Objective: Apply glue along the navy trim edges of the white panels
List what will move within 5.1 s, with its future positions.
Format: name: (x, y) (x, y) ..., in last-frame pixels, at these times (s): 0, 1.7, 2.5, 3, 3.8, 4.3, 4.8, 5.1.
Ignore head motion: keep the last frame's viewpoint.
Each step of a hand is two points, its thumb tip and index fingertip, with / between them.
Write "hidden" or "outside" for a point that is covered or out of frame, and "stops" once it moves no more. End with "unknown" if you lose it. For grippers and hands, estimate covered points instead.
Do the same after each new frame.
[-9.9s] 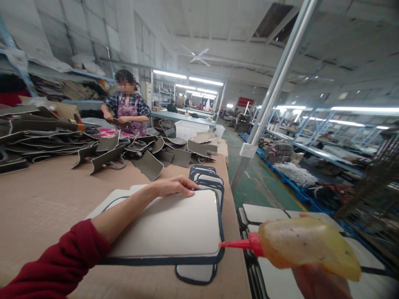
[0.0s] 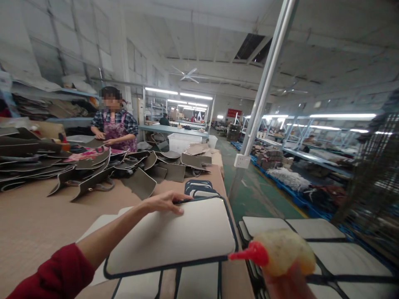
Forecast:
white panel with navy trim: (175, 237) (152, 265) (146, 256) (144, 267) (150, 251) (147, 244) (144, 259) (139, 241)
yellow glue bottle with red nozzle: hidden (291, 248) (288, 255) (274, 251) (247, 231) (235, 220) (232, 229) (227, 228)
left hand: (185, 216)/(195, 203) (167, 232)/(184, 223) (159, 229)/(177, 217) (158, 228)/(173, 214) (155, 223)/(167, 210) (150, 220)/(160, 207) (146, 228)/(156, 213) (142, 212)/(156, 202)

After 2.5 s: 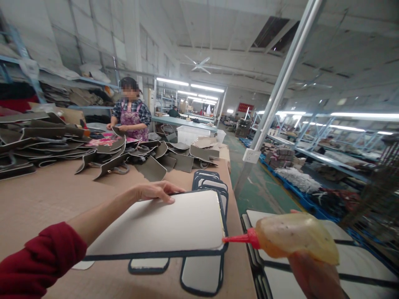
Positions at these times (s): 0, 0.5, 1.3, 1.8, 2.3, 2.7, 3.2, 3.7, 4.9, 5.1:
white panel with navy trim: (163, 226) (161, 236) (165, 224) (161, 219) (161, 229) (156, 215) (157, 206) (163, 198) (160, 189) (156, 188)
yellow glue bottle with red nozzle: (292, 238) (278, 235) (254, 216) (242, 207) (240, 213) (234, 212) (224, 211) (216, 204) (218, 183) (224, 169)
left hand: (175, 205)/(189, 199) (173, 206)/(185, 197) (169, 202)/(178, 194) (165, 199)/(172, 190) (163, 204)/(169, 195) (160, 191)/(169, 185) (161, 180)/(170, 177) (167, 172)/(173, 171) (163, 169)/(166, 167) (153, 173)/(160, 171)
right hand: (291, 239)/(292, 213) (278, 237)/(289, 224) (251, 217)/(264, 206) (240, 208)/(251, 199) (239, 215)/(249, 202) (231, 216)/(246, 200) (221, 212)/(235, 199) (210, 204)/(229, 193) (218, 179)/(224, 178) (219, 164)/(236, 163)

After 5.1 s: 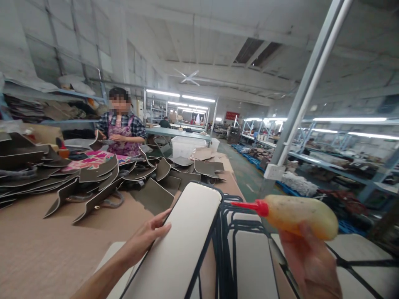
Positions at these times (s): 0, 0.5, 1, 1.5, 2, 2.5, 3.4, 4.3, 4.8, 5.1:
white panel with navy trim: (178, 245) (179, 247) (177, 249) (185, 258) (197, 267) (193, 262) (190, 262) (188, 254) (191, 239) (191, 228)
yellow glue bottle with red nozzle: (296, 217) (293, 225) (281, 237) (270, 247) (254, 229) (256, 224) (263, 235) (239, 267) (246, 276) (280, 271)
left hand: (173, 224)/(175, 210) (168, 232)/(175, 215) (172, 226)/(174, 211) (188, 222)/(183, 219) (197, 232)/(197, 222) (194, 230)/(191, 220) (189, 231)/(188, 220) (189, 227)/(186, 217) (186, 216)/(179, 210) (179, 214)/(171, 210)
right hand: (301, 216)/(302, 201) (293, 225)/(303, 210) unknown

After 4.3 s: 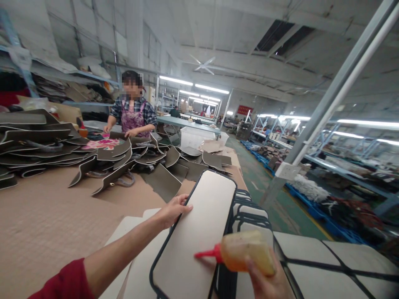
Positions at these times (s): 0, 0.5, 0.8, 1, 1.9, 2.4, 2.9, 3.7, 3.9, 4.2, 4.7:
white panel with navy trim: (196, 234) (199, 221) (199, 212) (199, 206) (197, 205) (197, 202) (196, 205) (196, 214) (193, 211) (193, 227) (203, 238)
yellow glue bottle with red nozzle: (245, 252) (252, 261) (287, 262) (287, 271) (291, 279) (283, 278) (336, 275) (305, 266) (309, 277) (302, 241) (273, 206)
left hand: (199, 211)/(196, 201) (195, 200)/(188, 194) (188, 198)/(181, 194) (185, 195)/(179, 191) (184, 194)/(178, 190) (183, 193)/(179, 189) (183, 191)/(180, 186) (187, 192)/(181, 187) (185, 191)/(179, 186) (192, 200)/(184, 193) (203, 213)/(197, 202)
right hand: (247, 248)/(255, 233) (257, 265)/(262, 239) (290, 256)/(292, 244) (291, 266)/(290, 258) (290, 275)/(301, 265) (281, 273)/(293, 266) (331, 280)/(331, 250) (307, 273)/(302, 243) (317, 278)/(301, 244) (307, 240)/(305, 221) (273, 208)/(282, 203)

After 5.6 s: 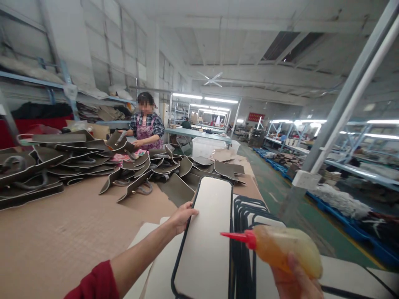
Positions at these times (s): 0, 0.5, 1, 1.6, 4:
white panel with navy trim: (206, 237) (203, 239) (204, 246) outside hidden
yellow glue bottle with red nozzle: (285, 249) (315, 269) (354, 295) outside hidden
left hand: (202, 214)/(197, 207) (194, 221)/(192, 213) (195, 231)/(193, 220) (188, 259)/(199, 245) unknown

